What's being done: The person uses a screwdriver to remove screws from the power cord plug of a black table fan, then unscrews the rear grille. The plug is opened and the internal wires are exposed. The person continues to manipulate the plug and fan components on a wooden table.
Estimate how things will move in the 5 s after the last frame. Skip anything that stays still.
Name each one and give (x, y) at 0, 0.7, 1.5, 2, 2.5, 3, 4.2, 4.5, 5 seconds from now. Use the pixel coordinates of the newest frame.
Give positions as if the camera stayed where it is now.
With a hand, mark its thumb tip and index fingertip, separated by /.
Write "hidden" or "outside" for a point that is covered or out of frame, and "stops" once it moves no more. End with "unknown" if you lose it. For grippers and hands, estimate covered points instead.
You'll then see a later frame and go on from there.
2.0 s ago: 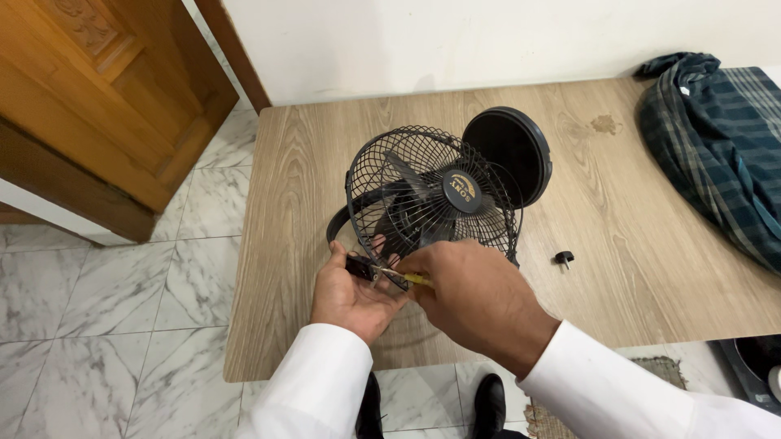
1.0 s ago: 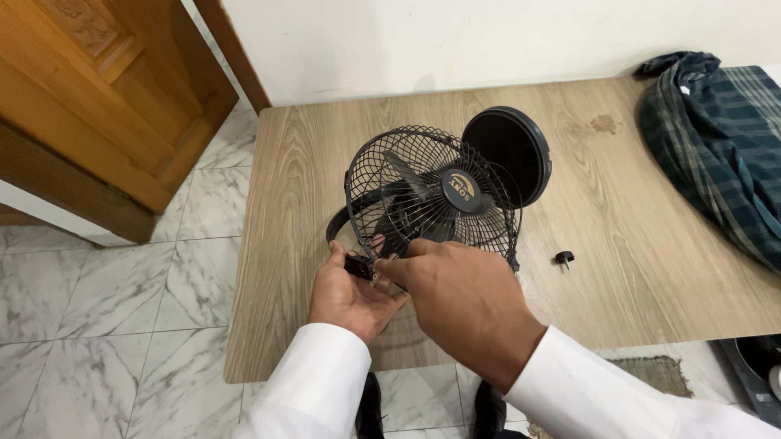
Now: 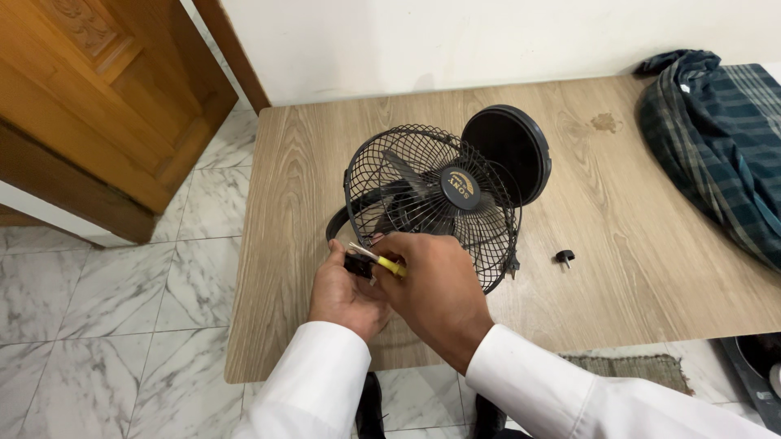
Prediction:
yellow and red screwdriver: (393, 266) (393, 267) (546, 257) (601, 324) (584, 328) (587, 328) (445, 312) (425, 301) (421, 287)
small metal screw: hidden hidden hidden (588, 275) (567, 281) stops
right hand: (377, 268)/(376, 249) (377, 269)/(377, 247) (502, 246)/(501, 235) (589, 280)/(586, 282) (575, 282)/(573, 288) (581, 282)/(577, 289) (459, 324)/(449, 326) (435, 309)/(416, 294) (432, 297)/(413, 283)

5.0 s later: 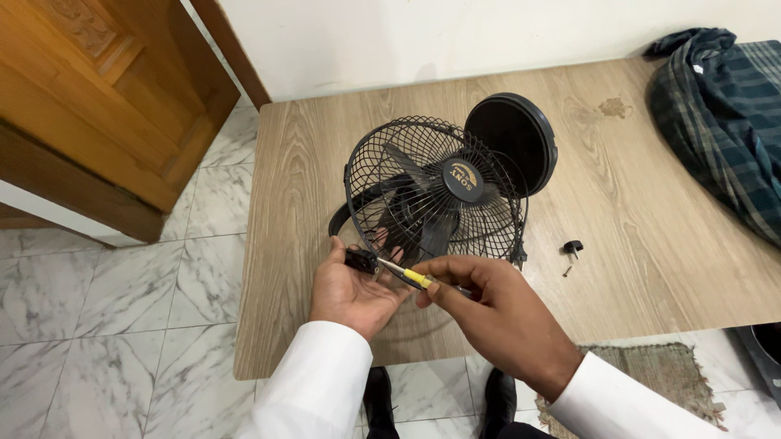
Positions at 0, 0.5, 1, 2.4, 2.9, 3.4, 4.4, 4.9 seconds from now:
yellow and red screwdriver: (420, 280) (418, 288) (421, 289) (410, 280) (412, 279) (409, 284) (409, 292) (398, 283)
right hand: (431, 290)/(412, 277) (425, 294)/(411, 279) (420, 303)/(415, 263) (410, 289)/(423, 295) (414, 269)/(430, 301) (418, 273)/(416, 299) (423, 280)/(407, 294) (421, 298)/(439, 303)

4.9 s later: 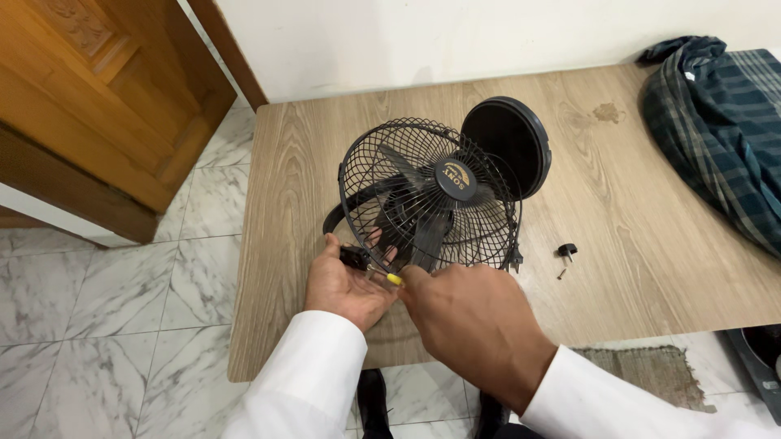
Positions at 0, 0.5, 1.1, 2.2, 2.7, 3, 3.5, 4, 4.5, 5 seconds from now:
yellow and red screwdriver: (395, 279) (407, 288) (403, 282) (410, 285) (398, 280) (389, 281) (395, 281) (397, 277) stops
right hand: (418, 294)/(435, 300) (418, 281)/(389, 300) (404, 295)/(410, 278) (422, 261)/(404, 295) (393, 286)/(393, 273) (397, 279)/(408, 310) (410, 281)/(385, 285) (398, 279)/(391, 289) (422, 277)/(399, 286) (400, 274)/(394, 269)

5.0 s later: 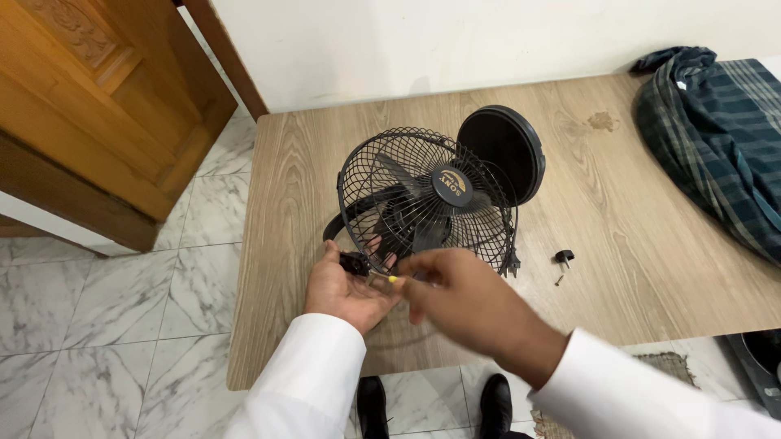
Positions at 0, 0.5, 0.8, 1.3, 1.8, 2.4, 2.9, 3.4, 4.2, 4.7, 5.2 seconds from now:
yellow and red screwdriver: (394, 279) (400, 285) (400, 283) (413, 289) (410, 279) (403, 277) (405, 280) (409, 278) (411, 285) (407, 274) (404, 276)
right hand: (396, 280)/(390, 275) (409, 282)/(403, 309) (403, 287)/(402, 277) (425, 263)/(411, 293) (415, 290)/(404, 266) (410, 282)/(409, 270) (415, 270)/(431, 312) (421, 285)/(431, 290) (413, 297)/(417, 280) (411, 283)/(412, 266) (411, 272)/(430, 290)

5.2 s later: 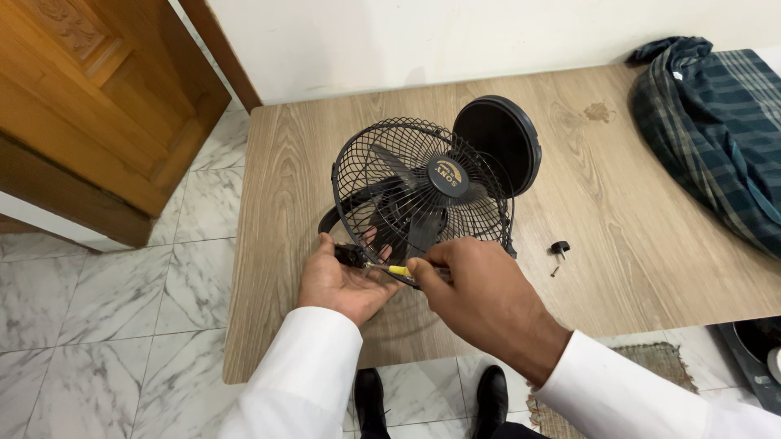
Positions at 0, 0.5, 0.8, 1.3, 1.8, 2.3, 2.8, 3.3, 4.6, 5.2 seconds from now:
yellow and red screwdriver: (403, 271) (410, 267) (401, 273) (400, 269) (411, 266) (409, 268) (409, 273) (410, 272) (388, 257) (390, 264)
right hand: (410, 267)/(428, 285) (401, 273)/(410, 254) (406, 271)/(419, 274) (406, 265)/(421, 269) (408, 273)/(408, 252) (408, 276)/(412, 258) (410, 278)/(410, 259) (411, 283)/(411, 263) (370, 261)/(385, 284) (377, 273)/(383, 259)

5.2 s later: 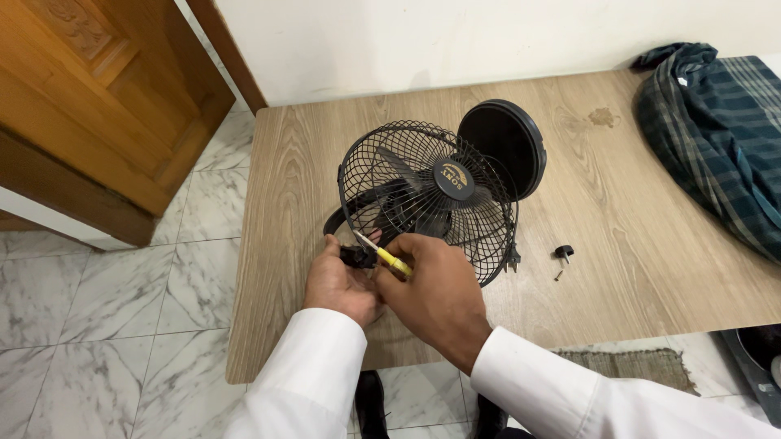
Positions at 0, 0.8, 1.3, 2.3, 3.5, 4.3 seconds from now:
black table fan: (432, 199) (435, 195) (431, 182) (437, 180) stops
yellow and red screwdriver: (394, 262) (473, 238) (458, 230) (490, 219) (521, 205) (511, 203)
small black clip with screw: (370, 260) (439, 250) (427, 242) (456, 231) (463, 215) (456, 209)
left hand: (328, 240)/(379, 235) (330, 233)/(375, 228) (349, 208)/(349, 217) (454, 243)/(447, 208) (463, 228)/(461, 210) (454, 217)/(456, 201)
right hand: (381, 271)/(387, 257) (457, 249)/(451, 255) (442, 243)/(437, 246) (474, 228)/(468, 241) (495, 211)/(485, 211) (487, 210)/(475, 221)

